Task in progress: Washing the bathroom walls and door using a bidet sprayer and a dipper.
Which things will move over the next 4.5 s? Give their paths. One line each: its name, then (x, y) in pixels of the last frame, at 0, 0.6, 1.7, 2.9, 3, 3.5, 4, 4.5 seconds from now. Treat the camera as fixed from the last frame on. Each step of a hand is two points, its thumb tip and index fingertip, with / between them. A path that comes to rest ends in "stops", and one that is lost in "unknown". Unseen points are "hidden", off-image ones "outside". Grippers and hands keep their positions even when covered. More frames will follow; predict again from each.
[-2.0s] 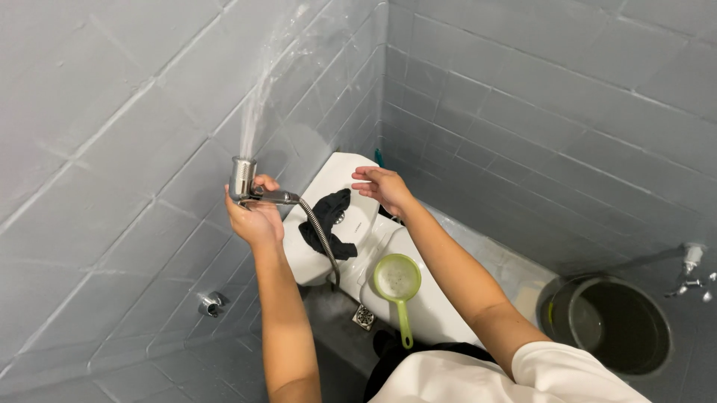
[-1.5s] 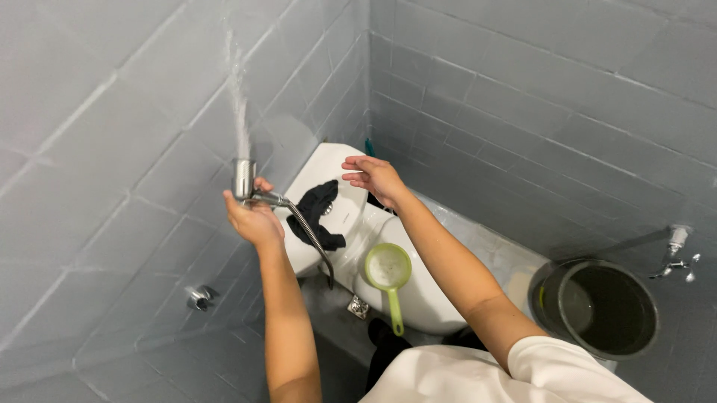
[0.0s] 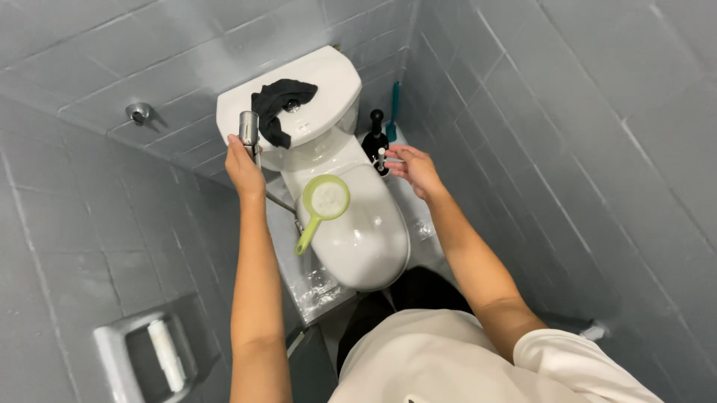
chrome bidet sprayer: (249, 131) (246, 78) (298, 4) (301, 22) (302, 22) (274, 3) (293, 3) (318, 7)
left hand: (229, 137)/(257, 142) (268, 90)/(252, 93) (312, 7)/(303, 20) (318, 26)/(309, 36) (320, 26)/(310, 34) (292, 7)/(285, 19) (311, 10)/(303, 11) (334, 13)/(323, 20)
right hand: (401, 149)/(392, 148) (378, 55)/(365, 56) outside outside outside outside outside outside

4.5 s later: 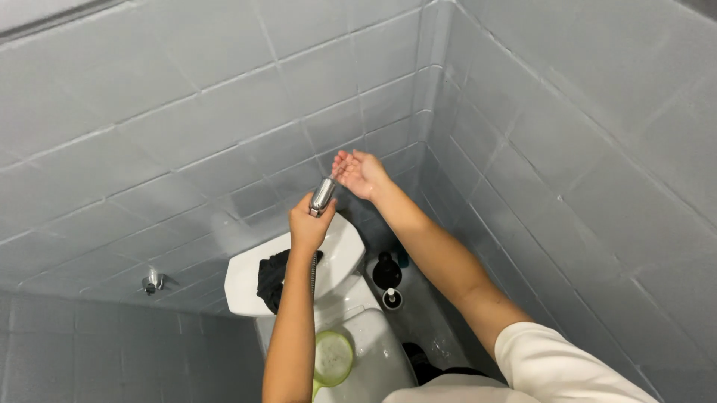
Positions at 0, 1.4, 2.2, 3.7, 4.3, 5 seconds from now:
chrome bidet sprayer: (322, 197) (324, 190) (305, 195) (322, 201) (327, 209) (348, 209)
left hand: (336, 201)/(326, 206) (337, 195)/(329, 201) (317, 197)/(312, 205) (336, 203)/(329, 210) (339, 212)/(333, 218) (358, 217)/(350, 222)
right hand: (355, 150)/(341, 152) (387, 123)/(413, 118) (308, 98)/(302, 105) (333, 142)/(333, 152) (383, 124)/(409, 99) (368, 182)/(361, 183)

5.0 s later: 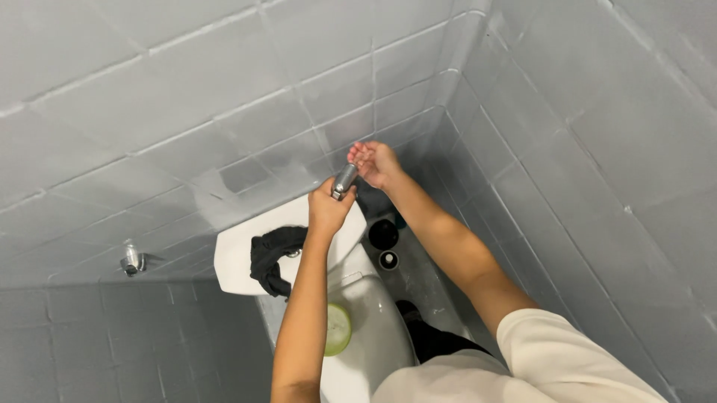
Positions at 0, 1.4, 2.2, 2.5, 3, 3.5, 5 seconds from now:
chrome bidet sprayer: (343, 181) (340, 184) (270, 267) (197, 314) (92, 273) (83, 268) (87, 262)
left hand: (354, 190)/(346, 195) (352, 188)/(343, 194) (283, 281)/(281, 269) (226, 312)/(217, 305) (184, 303)/(169, 302) (179, 320)/(172, 315) (189, 315)/(185, 310)
right hand: (365, 142)/(357, 144) (351, 137)/(347, 143) (305, 254)/(259, 252) (216, 316)/(198, 299) (117, 264)/(111, 245) (110, 261)/(103, 241) (108, 252)/(109, 232)

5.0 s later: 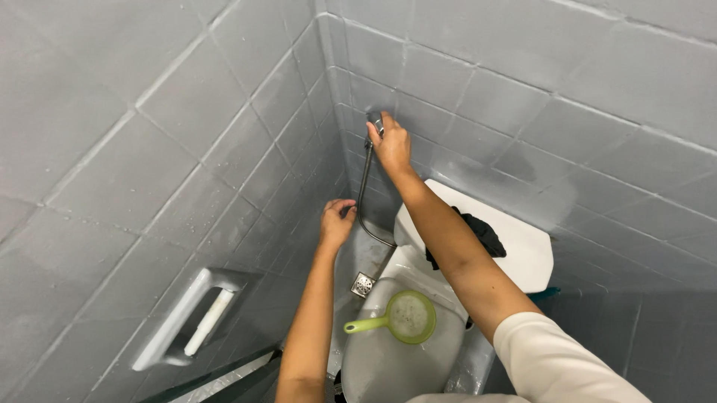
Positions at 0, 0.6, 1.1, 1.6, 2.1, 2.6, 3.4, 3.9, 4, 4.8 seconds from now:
chrome bidet sprayer: (375, 123) (366, 138) (366, 138) (366, 138) (366, 138) (366, 138) (366, 138) (366, 138) (366, 138) hidden
gray-green door with metal knob: (247, 390) (247, 390) (247, 390) (247, 390) outside outside outside stops
left hand: (354, 210)/(355, 204) (355, 222)/(356, 216) (322, 313)/(323, 305) (272, 388)/(244, 392) outside outside (288, 398)/(274, 395) outside outside outside
right hand: (369, 125)/(382, 114) (354, 142)/(382, 126) (340, 241)/(342, 236) (304, 321)/(305, 316) outside outside (292, 397)/(286, 397) (294, 385)/(289, 381) (281, 392)/(277, 390) outside

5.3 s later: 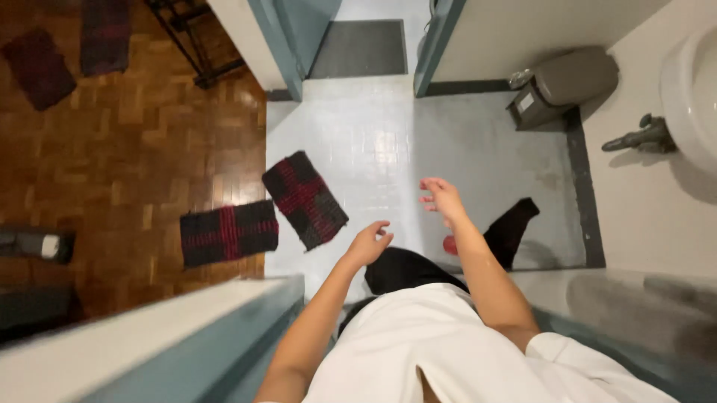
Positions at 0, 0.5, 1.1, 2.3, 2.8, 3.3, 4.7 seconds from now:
white plastic dipper: hidden hidden (466, 29) (466, 29) (466, 29) (451, 59) (469, 14)
left hand: (391, 237)/(388, 225) (357, 133)/(346, 123) (342, 25)/(333, 20) outside outside outside/(423, 1) outside
right hand: (428, 182)/(423, 182) (391, 113)/(391, 110) (377, 22)/(384, 24) outside (442, 20)/(441, 34) (433, 73)/(440, 81) (452, 28)/(441, 34)

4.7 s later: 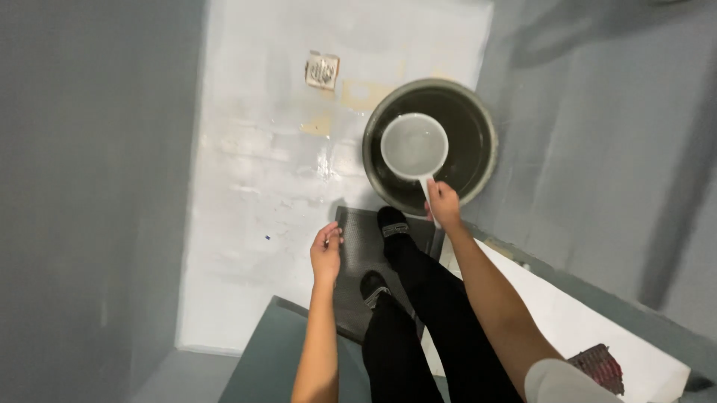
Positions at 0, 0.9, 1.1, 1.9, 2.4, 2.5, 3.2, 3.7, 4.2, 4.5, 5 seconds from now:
white plastic dipper: (414, 147) (542, 402) outside outside outside outside outside outside outside outside outside
left hand: (336, 233)/(336, 224) (458, 346)/(448, 336) (484, 365)/(469, 351) outside outside outside outside outside outside outside outside
right hand: (431, 182)/(429, 198) outside outside outside outside outside outside outside outside outside outside

